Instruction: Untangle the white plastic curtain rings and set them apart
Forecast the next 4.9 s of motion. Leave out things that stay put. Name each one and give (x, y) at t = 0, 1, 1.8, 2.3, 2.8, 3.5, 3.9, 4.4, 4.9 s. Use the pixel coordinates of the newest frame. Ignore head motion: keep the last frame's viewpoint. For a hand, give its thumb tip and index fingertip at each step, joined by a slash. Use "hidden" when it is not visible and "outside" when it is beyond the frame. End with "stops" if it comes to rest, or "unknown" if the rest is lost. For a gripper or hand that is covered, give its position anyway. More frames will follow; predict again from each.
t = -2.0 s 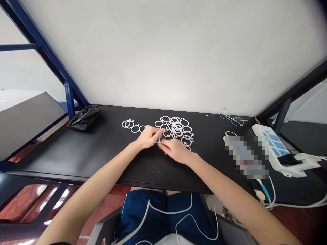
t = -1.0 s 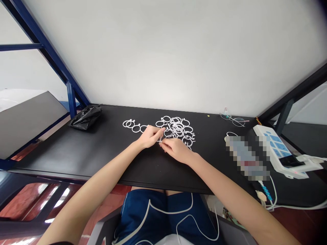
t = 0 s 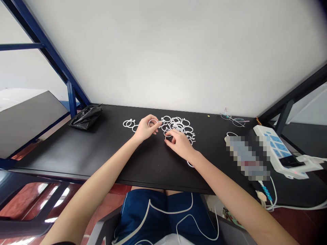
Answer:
white plastic curtain ring: (152, 124) (148, 123) (147, 126) (149, 131) hidden hidden hidden hidden hidden
left hand: (163, 123)/(157, 122) (150, 122)/(151, 121) (149, 126)/(149, 127) (152, 126)/(151, 128) (166, 129)/(165, 130) (161, 131)/(160, 132) (163, 132)/(162, 133) (165, 132)/(166, 131) (166, 133)/(169, 131)
right hand: (167, 140)/(166, 138) (168, 139)/(167, 139) (171, 133)/(169, 135) (169, 134)/(166, 129) (166, 139)/(163, 125) (163, 145)/(160, 144) (170, 135)/(167, 130) (169, 133)/(169, 132) (169, 134)/(169, 134)

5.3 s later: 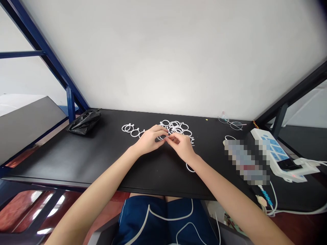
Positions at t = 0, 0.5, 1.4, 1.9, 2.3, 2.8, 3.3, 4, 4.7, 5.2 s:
white plastic curtain ring: (163, 135) (163, 136) (160, 138) (160, 138) (160, 138) (160, 138) (160, 139) (160, 139) (160, 139) (148, 128)
left hand: (166, 139)/(169, 137) (165, 139)/(169, 133) (167, 143)/(162, 137) (165, 142)/(158, 140) (166, 142)/(157, 140) (166, 143)/(157, 140) (166, 144)/(157, 141) (166, 145)/(156, 141) (166, 143)/(164, 138) (154, 129)/(149, 127)
right hand: (166, 139)/(168, 141) (168, 138)/(167, 137) (166, 138)/(165, 140) (166, 141)/(164, 140) (166, 141)/(164, 141) (165, 141)/(164, 143) (165, 140)/(165, 144) (165, 140)/(165, 145) (165, 139)/(165, 142) (172, 140)/(176, 146)

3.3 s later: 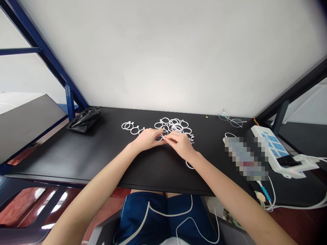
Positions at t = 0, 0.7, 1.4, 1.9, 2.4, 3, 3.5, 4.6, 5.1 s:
white plastic curtain ring: (159, 136) (159, 137) (159, 136) (148, 126) (135, 126) stops
white plastic curtain ring: (191, 163) (191, 163) (191, 163) (191, 163) (170, 146) (167, 140) (165, 140) (169, 135) (171, 135)
left hand: (166, 141)/(157, 138) (166, 142)/(156, 139) (166, 140)/(163, 135) (154, 126)/(149, 125) (140, 123)/(136, 125) (150, 122)/(148, 123) (168, 144)/(165, 145) (169, 137)/(165, 138) (169, 135)/(164, 135)
right hand: (164, 138)/(164, 142) (165, 138)/(165, 143) (165, 137)/(165, 140) (172, 137)/(176, 143) (172, 146)/(169, 142) (173, 136)/(179, 147) (184, 132)/(181, 142) (168, 142)/(167, 139) (171, 139)/(170, 139)

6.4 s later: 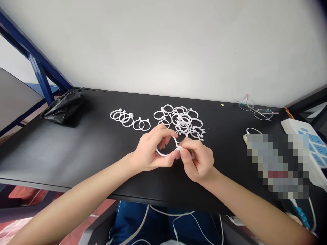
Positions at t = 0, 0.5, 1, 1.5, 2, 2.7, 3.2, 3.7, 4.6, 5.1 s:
white plastic curtain ring: (167, 145) (160, 150) (160, 149) (160, 150) (160, 150) (161, 146) (170, 144) (159, 148) (131, 137) (131, 137)
white plastic curtain ring: hidden (164, 125) (164, 125) (164, 125) (164, 125) (164, 125) (164, 125) (164, 125) (165, 126) (145, 110)
left hand: (181, 151)/(177, 140) (173, 156)/(171, 144) (168, 146)/(169, 147) (168, 147)/(168, 148) (167, 146)/(169, 149) (171, 145)/(170, 144) (176, 141)/(173, 142) (164, 133)/(159, 137) (165, 132)/(164, 131) (146, 115)/(145, 118)
right hand: (182, 150)/(178, 153) (174, 155)/(172, 163) (174, 157)/(173, 167) (173, 157)/(174, 167) (173, 157)/(173, 168) (174, 153)/(176, 164) (183, 134)/(180, 144) (177, 136)/(174, 137) (174, 139)/(171, 141) (173, 140)/(169, 142)

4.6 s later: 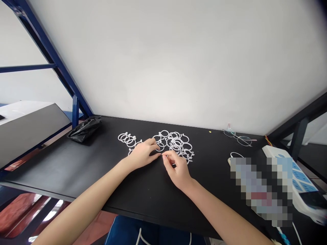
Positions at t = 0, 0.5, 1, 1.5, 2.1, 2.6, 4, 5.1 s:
white plastic curtain ring: (132, 154) (132, 154) (132, 154) (132, 154) (132, 154) (132, 154) (132, 154) (132, 145)
white plastic curtain ring: (159, 146) (145, 134) (142, 140) (142, 140) (142, 140) (142, 140) (135, 137) (134, 136)
white plastic curtain ring: (157, 138) (157, 138) (156, 138) (161, 143) (159, 151) (161, 145) (159, 149) (158, 148)
left hand: (159, 152)/(159, 151) (145, 137)/(145, 140) (156, 148)/(157, 147) (158, 148)/(163, 149) (154, 149)/(154, 158) (152, 142)/(141, 125) (130, 139)/(132, 139) (130, 151)/(137, 129)
right hand: (165, 157)/(162, 159) (164, 157)/(162, 159) (164, 157)/(162, 159) (168, 154)/(167, 145) (163, 155)/(161, 152) (164, 154)/(163, 154) (163, 156)/(161, 154) (162, 155)/(162, 160)

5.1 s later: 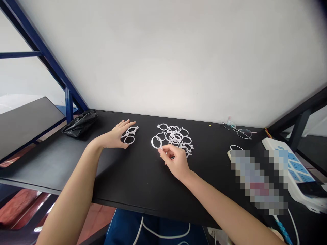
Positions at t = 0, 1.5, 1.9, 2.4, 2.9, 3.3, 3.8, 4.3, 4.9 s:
white plastic curtain ring: (156, 142) (151, 147) (151, 147) (151, 147) (152, 147) (152, 145) (151, 143) (155, 146) (126, 124)
left hand: (128, 146)/(135, 123) (149, 138)/(156, 146) (148, 139)/(156, 146) (148, 140)/(156, 147) (149, 141)/(156, 147) (152, 146)/(157, 145) (152, 148)/(156, 143) (163, 152)/(158, 147) (133, 123)/(130, 128)
right hand: (160, 149)/(161, 154) (158, 153)/(158, 158) (158, 153)/(160, 162) (158, 154)/(160, 163) (159, 153)/(159, 162) (160, 152)/(161, 161) (161, 151)/(160, 159) (162, 150)/(159, 155) (163, 150)/(159, 153)

